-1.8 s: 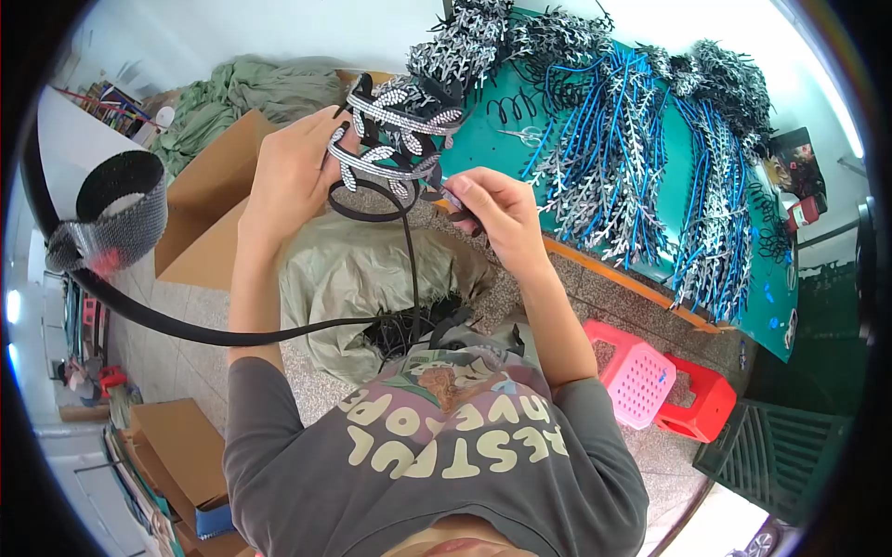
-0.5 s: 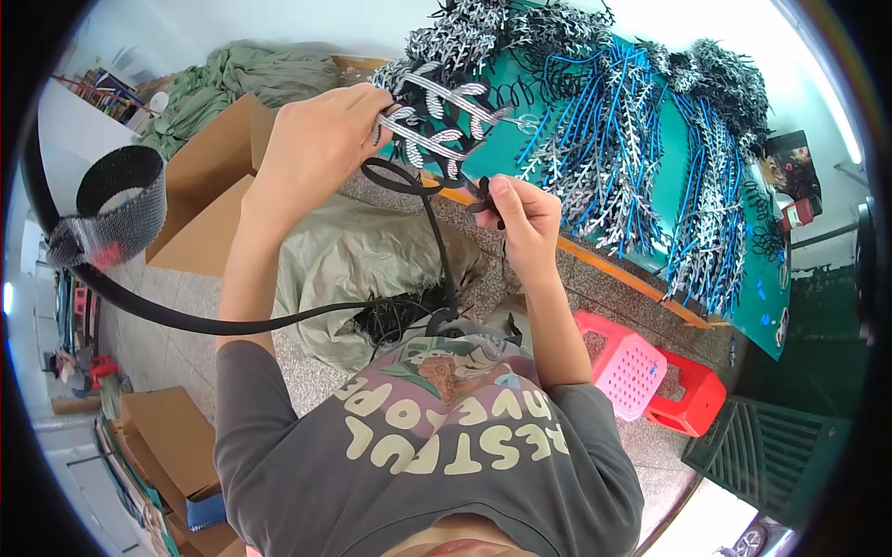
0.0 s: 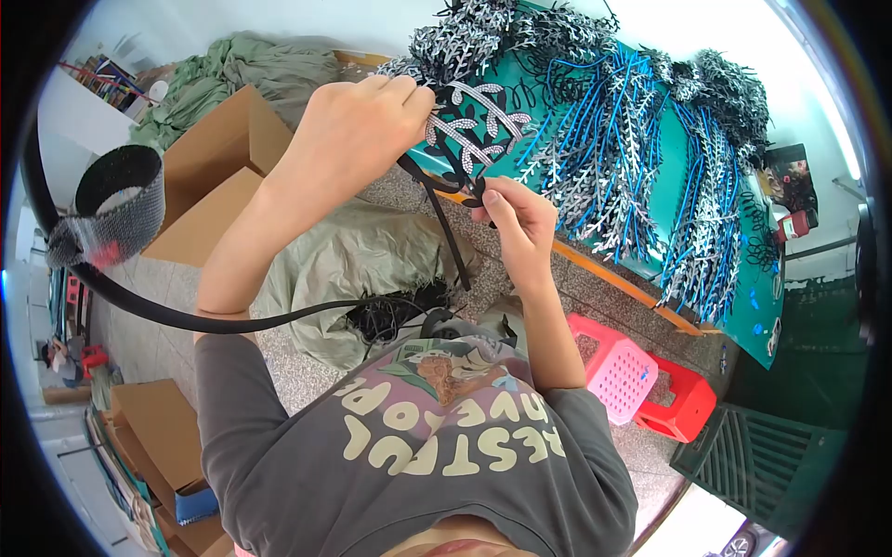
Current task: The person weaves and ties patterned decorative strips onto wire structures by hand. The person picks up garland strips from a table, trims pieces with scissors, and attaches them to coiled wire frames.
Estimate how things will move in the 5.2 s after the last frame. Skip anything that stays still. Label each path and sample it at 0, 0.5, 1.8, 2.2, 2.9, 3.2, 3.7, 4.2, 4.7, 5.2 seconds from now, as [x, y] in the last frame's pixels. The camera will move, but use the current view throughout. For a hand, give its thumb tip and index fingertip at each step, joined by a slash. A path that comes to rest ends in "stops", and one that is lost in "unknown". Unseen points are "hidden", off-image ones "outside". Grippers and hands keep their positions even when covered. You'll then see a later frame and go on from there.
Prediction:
coiled silver leaf strap: [461, 132] [477, 138] [448, 159] [471, 159] [441, 151] [435, 153] [490, 173] [499, 190] [453, 166] [453, 157]
left hand: [412, 120]/[405, 113] [431, 137]/[419, 130] [398, 170]/[394, 160] [420, 175]/[415, 157] [424, 179]/[430, 177] [407, 186]/[414, 183] [431, 187]/[427, 172] [407, 185]/[408, 183] [419, 180]/[416, 186] [407, 173]/[404, 178]
right hand: [488, 194]/[476, 191] [470, 192]/[465, 194] [470, 212]/[465, 214] [473, 218]/[473, 223] [475, 206]/[463, 209] [476, 221]/[466, 229] [487, 224]/[479, 226] [468, 222]/[459, 219] [468, 224]/[460, 232] [468, 227]/[459, 231]

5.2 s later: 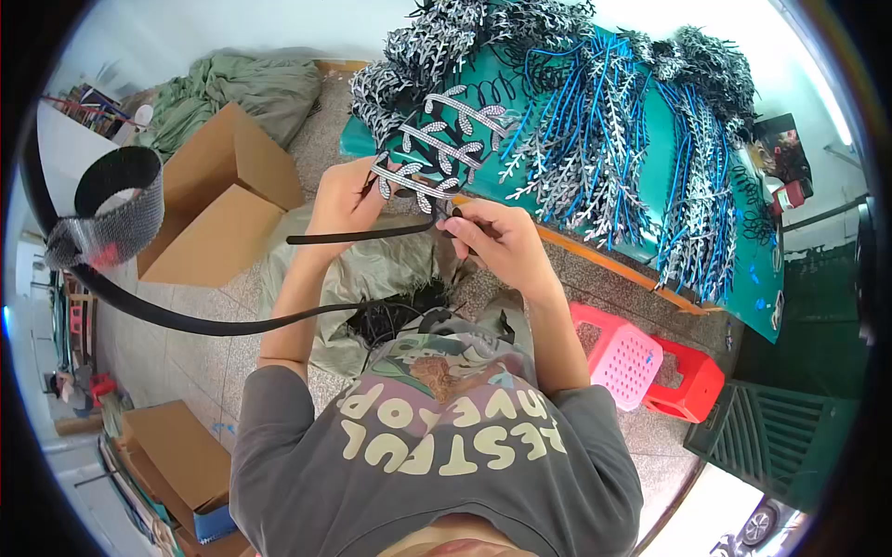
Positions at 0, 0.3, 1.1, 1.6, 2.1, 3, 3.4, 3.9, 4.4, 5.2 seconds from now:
coiled silver leaf strap: [435, 156] [447, 157] [469, 221] [509, 253] [499, 249] [488, 250] [477, 247] [490, 277] [493, 300] hidden
left hand: [391, 175]/[388, 181] [395, 182]/[390, 175] [459, 228]/[438, 247] [484, 256]/[457, 265] [459, 200]/[466, 178] [458, 260]/[464, 261] [454, 248]/[461, 252] [457, 256]/[463, 261] [461, 278]/[467, 287] [441, 45]/[437, 37]
right hand: [454, 223]/[446, 229] [454, 221]/[450, 227] [490, 253]/[484, 223] [497, 237]/[481, 216] [483, 226]/[480, 212] [488, 199]/[481, 183] [471, 198]/[462, 182] [475, 222]/[467, 205] [549, 177]/[577, 152] [561, 284]/[570, 278]

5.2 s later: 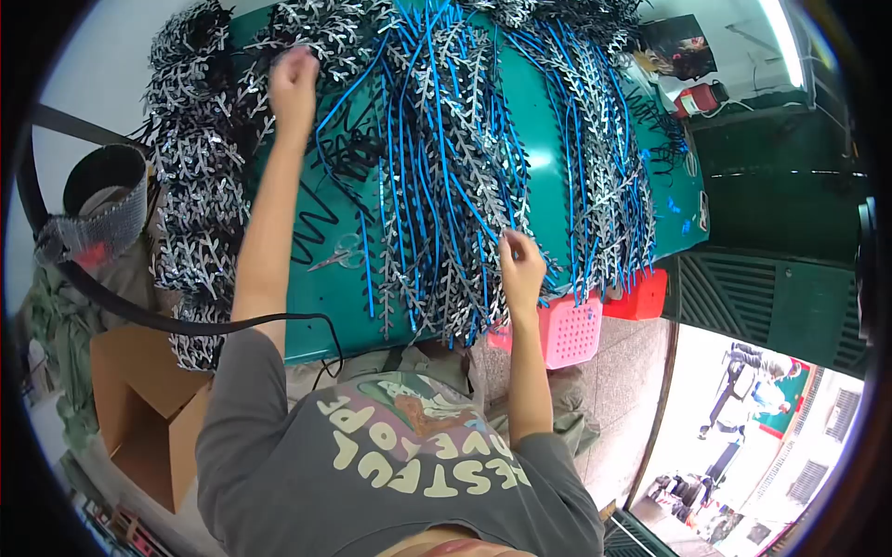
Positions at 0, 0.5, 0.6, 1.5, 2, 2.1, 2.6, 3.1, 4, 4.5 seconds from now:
silver and black leaf strip: [471, 202] [543, 167] [632, 151] [624, 233] [565, 203] [559, 197] [536, 193] [575, 215] [686, 296] [509, 503]
leaf strip with blue backing: hidden hidden hidden hidden hidden hidden [441, 126] [604, 115] [478, 120] [495, 105]
left hand: [314, 59]/[307, 54] [406, 222]/[402, 218] [484, 210]/[478, 204] [551, 145]/[541, 144] [495, 56]/[496, 69] [528, 67]/[528, 82] [486, 96]/[488, 104] [486, 69]/[462, 58] [726, 354]/[777, 325] unknown
right hand: [505, 240]/[511, 231] [549, 124]/[543, 127] [641, 109]/[636, 112] [685, 296]/[684, 292] [609, 302]/[606, 295] [592, 304]/[588, 298] [564, 153]/[566, 151] [776, 146]/[774, 139] [638, 152]/[633, 147] [489, 393]/[461, 372]

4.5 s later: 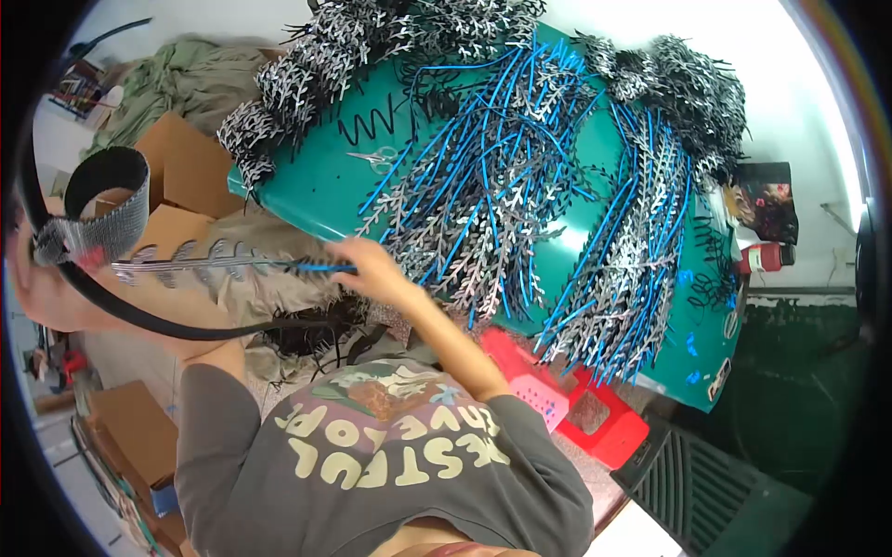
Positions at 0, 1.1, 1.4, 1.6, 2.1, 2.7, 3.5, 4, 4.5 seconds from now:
silver and black leaf strip: [209, 265] [133, 302] [149, 294] [190, 308] [348, 312] [606, 212] [588, 239] [575, 244] [522, 212]
right hand: [337, 289]/[331, 249] [172, 307]/[178, 306] [157, 294]/[160, 310] [165, 277]/[163, 293] [534, 273]/[510, 261] [740, 292]/[737, 288] [706, 302]/[697, 304] [688, 324]/[680, 317] [700, 313]/[700, 308]

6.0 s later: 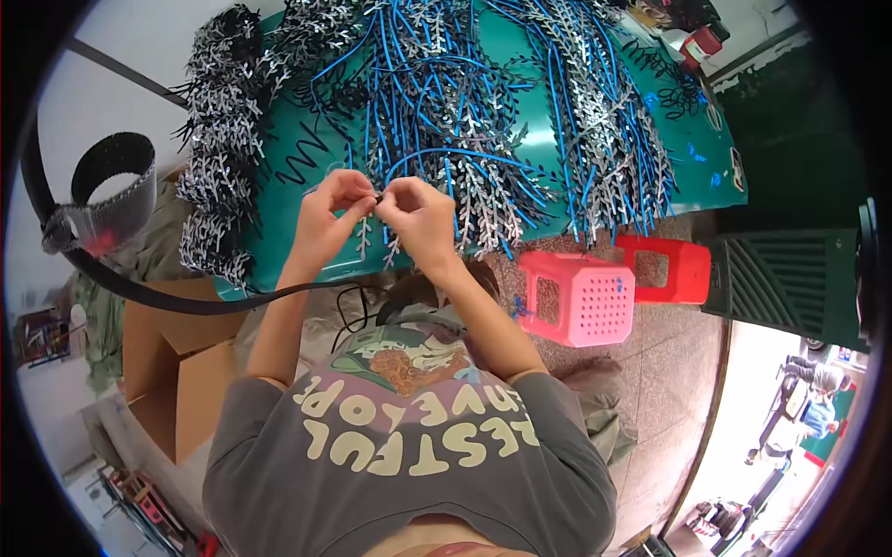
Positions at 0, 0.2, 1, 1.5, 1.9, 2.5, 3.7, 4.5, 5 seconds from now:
silver and black leaf strip: [467, 157] [449, 155] [418, 165] [411, 161] [416, 203] [425, 209] [497, 191] [465, 183] [465, 183]
blue backing tape: [453, 152] [415, 171] [600, 207] [577, 177] [542, 158] [537, 155] [654, 163] [649, 195] [629, 168]
left hand: [373, 201]/[368, 189] [352, 191]/[350, 176] [279, 93]/[288, 83] [260, 106]/[266, 95] [277, 228]/[281, 223] [516, 158]/[513, 145] [525, 163]/[523, 158] [728, 201]/[717, 215] [780, 250]/[789, 254]
right hand: [389, 198]/[391, 193] [433, 169]/[427, 168] [677, 235]/[673, 234] [606, 187]/[610, 182] [575, 156]/[575, 149] [567, 153]/[569, 147] [765, 176]/[767, 180] [673, 195]/[672, 193] [629, 161]/[631, 165]

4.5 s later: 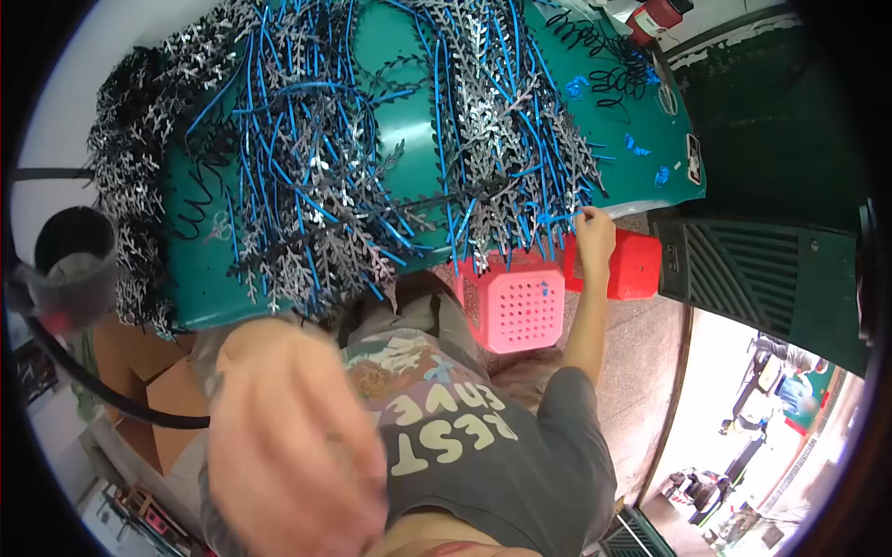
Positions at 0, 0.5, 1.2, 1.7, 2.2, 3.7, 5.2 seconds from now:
silver and black leaf strip: [404, 209] [404, 209] [404, 209] [404, 209] [404, 209] [191, 465] [212, 480]
blue backing tape: [551, 220] [521, 191] [518, 213] [449, 291] [325, 439] [523, 339] hidden
left hand: [326, 506]/[310, 509] outside outside outside [299, 479]/[270, 457] unknown
right hand: [582, 220]/[584, 215] [521, 183]/[527, 185] [517, 188]/[514, 187] [468, 271]/[464, 268] [335, 439]/[330, 435] [530, 333]/[538, 325] [285, 398]/[291, 398]

